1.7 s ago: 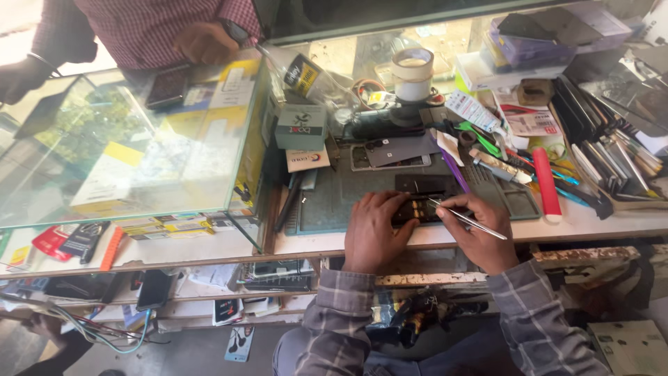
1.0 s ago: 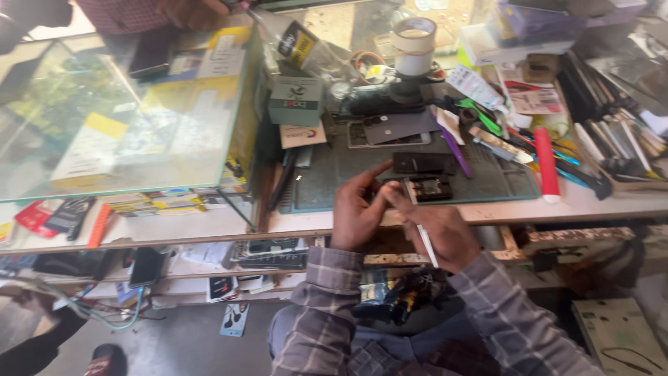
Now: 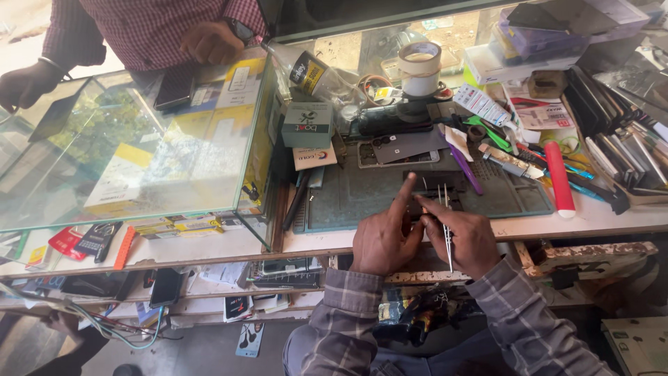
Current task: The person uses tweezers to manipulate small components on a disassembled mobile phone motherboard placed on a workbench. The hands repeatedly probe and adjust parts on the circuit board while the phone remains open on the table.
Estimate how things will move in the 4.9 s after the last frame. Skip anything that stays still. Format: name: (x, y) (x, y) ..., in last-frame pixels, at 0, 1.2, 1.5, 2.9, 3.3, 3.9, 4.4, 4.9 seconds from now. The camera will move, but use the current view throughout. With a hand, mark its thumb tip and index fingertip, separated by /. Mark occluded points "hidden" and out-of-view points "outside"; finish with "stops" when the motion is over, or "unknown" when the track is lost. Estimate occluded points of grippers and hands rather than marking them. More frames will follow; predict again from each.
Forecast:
metal tweezers: (446, 227) (499, 222) (482, 217) (495, 214) (489, 210) (488, 211) (510, 204) hidden
left hand: (420, 226)/(407, 172) (457, 246)/(468, 207) (408, 209)/(408, 201) (408, 214)/(406, 205) (417, 215)/(405, 196) (417, 217)/(406, 200) stops
right hand: (424, 219)/(421, 194) (480, 208)/(469, 186) (463, 208)/(453, 196) (478, 192)/(476, 183) (470, 196)/(469, 187) (465, 196)/(464, 187) (487, 182)/(503, 155) (656, 141)/outside

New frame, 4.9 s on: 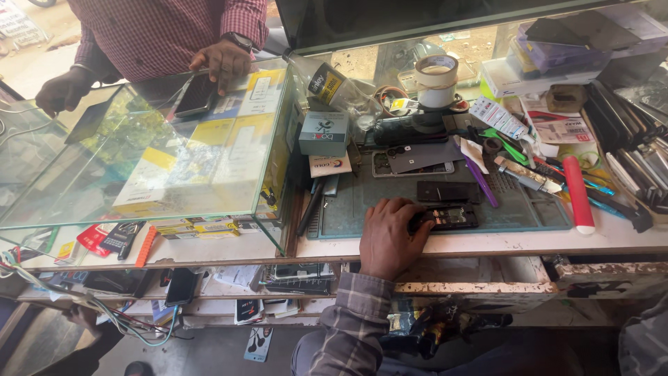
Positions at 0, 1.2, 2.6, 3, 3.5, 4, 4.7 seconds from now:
metal tweezers: hidden (339, 349) (499, 231) (495, 232) stops
right hand: outside (311, 362)/(271, 331) (471, 223)/(476, 217) (468, 225)/(470, 217) stops

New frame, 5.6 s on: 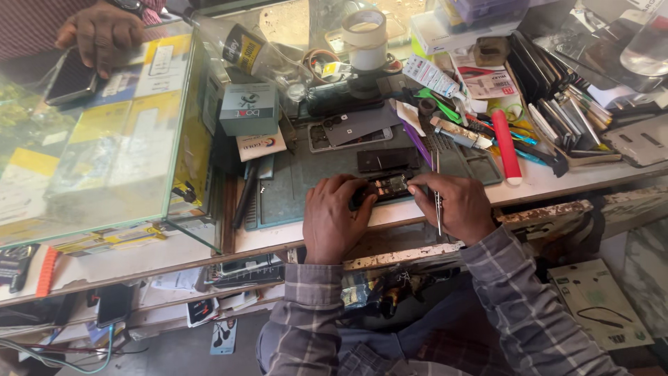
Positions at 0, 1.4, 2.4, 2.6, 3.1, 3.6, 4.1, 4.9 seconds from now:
metal tweezers: (437, 192) (429, 185) stops
black phone back cover: (387, 160) (370, 155) stops
left hand: (372, 198)/(362, 183) (386, 193)/(353, 160) (382, 192)/(348, 162) (382, 192)/(347, 162) (380, 190)/(346, 163) stops
right hand: (412, 190)/(414, 183) (400, 194)/(405, 158) (397, 201)/(408, 150) (395, 204)/(406, 151) stops

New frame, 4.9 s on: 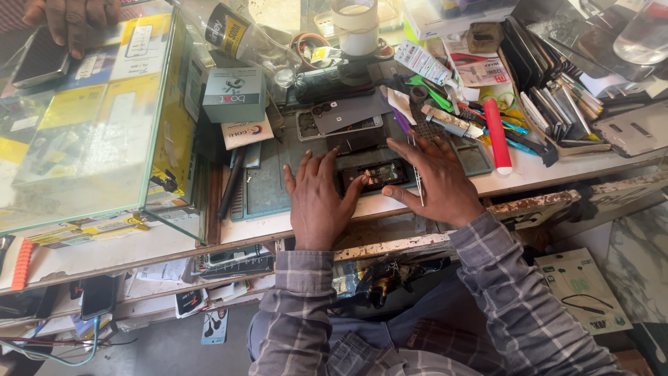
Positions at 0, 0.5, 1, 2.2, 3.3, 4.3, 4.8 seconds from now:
metal tweezers: (417, 170) (414, 170) (414, 167) (402, 145) (438, 156) (415, 155) (415, 157)
left hand: (362, 179)/(332, 151) (363, 180)/(333, 151) (365, 179)/(332, 150) (363, 166)/(323, 137) (368, 176)/(325, 147) stops
right hand: (383, 194)/(392, 140) (381, 195)/(390, 139) (380, 192)/(392, 137) (374, 157)/(387, 113) (416, 129)/(411, 124) (393, 145)/(393, 135) (393, 146)/(392, 138)

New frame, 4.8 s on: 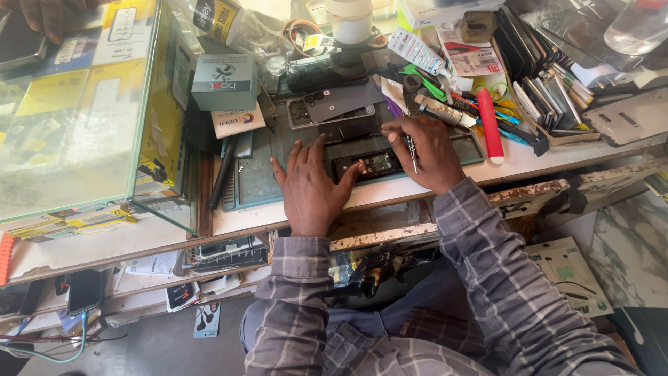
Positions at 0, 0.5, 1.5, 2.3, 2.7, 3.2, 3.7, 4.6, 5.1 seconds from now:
metal tweezers: (412, 146) (413, 147) (439, 143) (424, 158) (424, 165) (418, 165) stops
left hand: (362, 166)/(320, 137) (360, 167)/(320, 138) (347, 160)/(334, 147) (369, 181)/(345, 151) stops
right hand: (390, 135)/(389, 127) (391, 136)/(388, 129) (437, 117)/(407, 111) (404, 154)/(403, 144) (404, 160)/(401, 155) (399, 163)/(398, 157) stops

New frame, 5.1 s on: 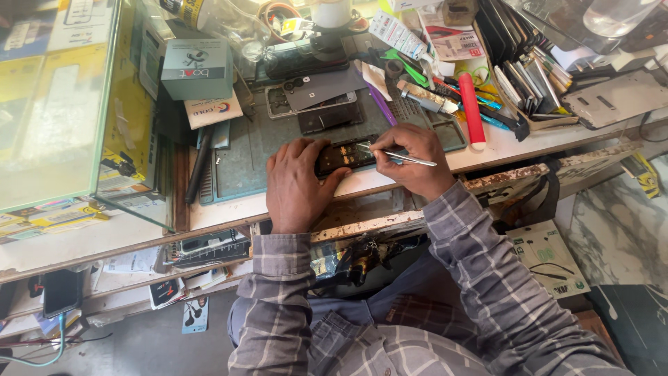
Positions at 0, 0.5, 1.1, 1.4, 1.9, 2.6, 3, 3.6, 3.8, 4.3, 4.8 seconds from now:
metal tweezers: (398, 156) (397, 155) (399, 156) (399, 157) (457, 110) (500, 114) (412, 149) (405, 147) (427, 152) (399, 153) (396, 156)
right hand: (377, 154)/(381, 149) (378, 154)/(381, 149) (379, 156)/(381, 150) (378, 154)/(381, 149) (477, 107)/(439, 82) (574, 145)/(494, 55) (497, 146)/(387, 87) (384, 145)/(367, 130) (406, 126)/(401, 121) (379, 145)/(376, 138) (375, 149)/(372, 140)

